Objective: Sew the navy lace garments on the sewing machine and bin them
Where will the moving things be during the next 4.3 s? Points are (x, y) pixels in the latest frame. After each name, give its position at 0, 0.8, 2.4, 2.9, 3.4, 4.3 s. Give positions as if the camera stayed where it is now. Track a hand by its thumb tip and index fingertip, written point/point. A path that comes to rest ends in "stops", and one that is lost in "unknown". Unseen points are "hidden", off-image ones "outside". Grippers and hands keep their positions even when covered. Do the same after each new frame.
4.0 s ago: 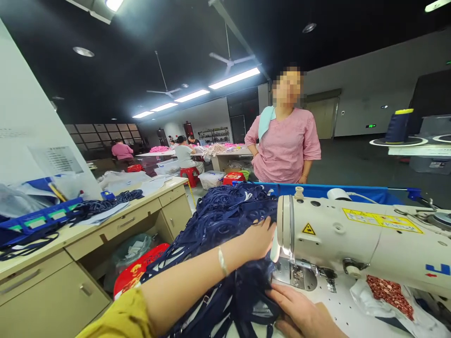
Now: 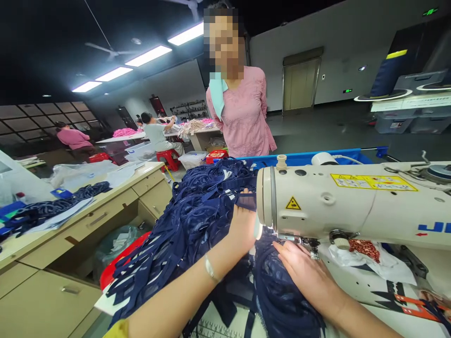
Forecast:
left hand: (258, 226)/(259, 205) (266, 250)/(277, 245) (265, 247)/(277, 246) (265, 247)/(278, 246) (262, 248)/(277, 246) (264, 247)/(280, 240)
right hand: (284, 256)/(273, 245) (294, 248)/(288, 244) (298, 251)/(285, 242) (298, 244)/(289, 244) (300, 247)/(285, 239) (303, 253)/(285, 246)

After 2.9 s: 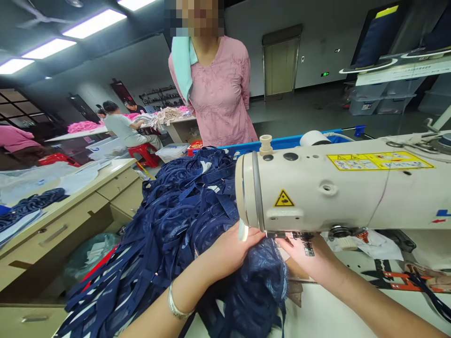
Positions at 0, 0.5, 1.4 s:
right hand: (287, 235)/(278, 235) (290, 237)/(274, 231) (293, 243)/(275, 238)

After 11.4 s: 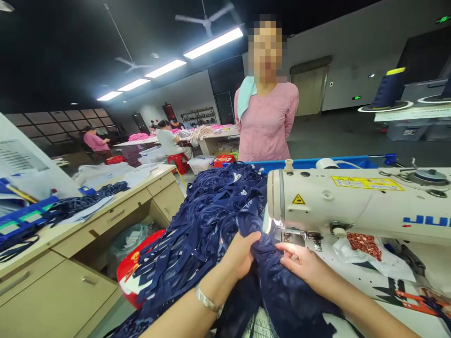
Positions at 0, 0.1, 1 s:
left hand: (262, 234)/(265, 230) (262, 230)/(263, 224) (266, 226)/(269, 211)
right hand: (281, 256)/(274, 247) (283, 255)/(274, 244) (297, 257)/(281, 243)

